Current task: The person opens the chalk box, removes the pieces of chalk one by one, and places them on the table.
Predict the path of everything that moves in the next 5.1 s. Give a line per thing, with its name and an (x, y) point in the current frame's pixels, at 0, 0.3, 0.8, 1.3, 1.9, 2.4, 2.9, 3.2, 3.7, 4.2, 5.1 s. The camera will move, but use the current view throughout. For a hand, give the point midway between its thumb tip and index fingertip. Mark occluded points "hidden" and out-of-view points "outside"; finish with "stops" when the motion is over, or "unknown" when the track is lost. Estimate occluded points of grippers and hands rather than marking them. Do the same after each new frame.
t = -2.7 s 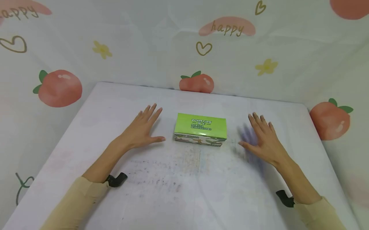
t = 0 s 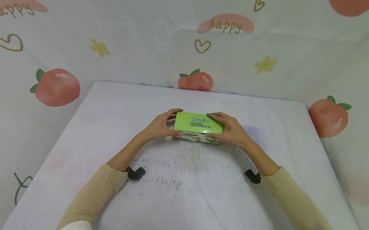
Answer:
left hand: (181, 122) (180, 122) (180, 122) (180, 122) (179, 122) (176, 124) (178, 123) (179, 122) (180, 120) (180, 121) (177, 115)
right hand: (205, 126) (206, 125) (206, 124) (208, 125) (215, 119) (222, 119) (229, 120) (227, 119) (223, 117) (219, 119) (223, 120)

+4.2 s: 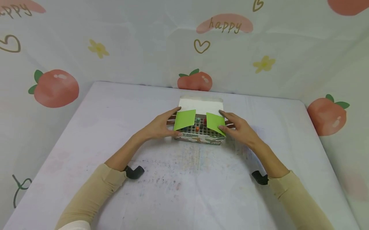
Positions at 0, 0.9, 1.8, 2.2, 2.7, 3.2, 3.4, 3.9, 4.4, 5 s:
left hand: (179, 121) (176, 116) (168, 116) (168, 119) (173, 120) (181, 122) (182, 122) (181, 121) stops
right hand: (218, 119) (223, 119) (236, 118) (239, 121) (234, 125) (231, 125) (228, 123) (220, 122) (214, 122) (213, 121)

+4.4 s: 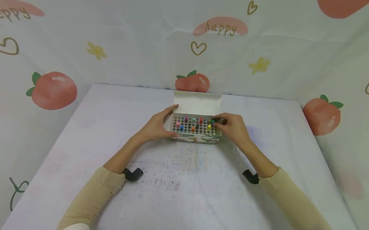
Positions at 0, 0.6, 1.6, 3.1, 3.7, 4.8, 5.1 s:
teal chalk stick: (213, 121) (212, 121) (214, 118) (197, 138) (185, 150) (180, 160) (180, 161)
right hand: (211, 123) (210, 122) (213, 115) (195, 129) (184, 141) (180, 151) (180, 152)

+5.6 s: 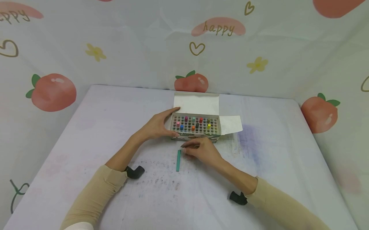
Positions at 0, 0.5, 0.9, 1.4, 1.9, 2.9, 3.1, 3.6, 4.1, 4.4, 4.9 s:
right hand: (181, 150) (186, 144) (193, 137) (206, 128) (210, 122) (207, 128) (207, 128) (207, 126) (208, 120) (209, 116) (207, 117)

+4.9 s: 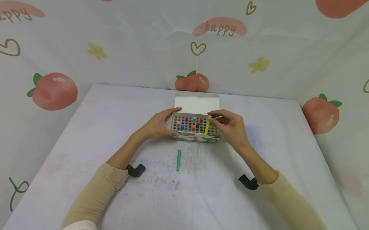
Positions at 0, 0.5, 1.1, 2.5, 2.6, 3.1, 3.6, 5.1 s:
yellow chalk stick: (208, 126) (203, 134) (194, 148) (184, 160) stops
right hand: (208, 117) (203, 125) (192, 140) (184, 152) (184, 152) (185, 149) (191, 143) (208, 120)

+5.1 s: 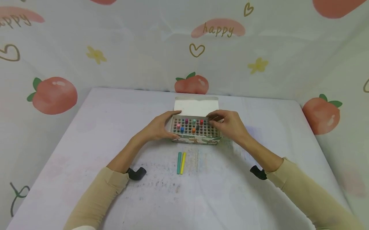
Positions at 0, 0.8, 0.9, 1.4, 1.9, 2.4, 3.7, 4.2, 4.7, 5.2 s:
olive-brown chalk stick: (209, 123) (209, 121) (209, 121) (210, 121) (211, 120) (210, 118) (198, 145) (192, 155) (189, 160) (187, 161)
right hand: (207, 121) (209, 123) (209, 123) (207, 122) (208, 119) (209, 115) (197, 137) (192, 145) (189, 152) (189, 153)

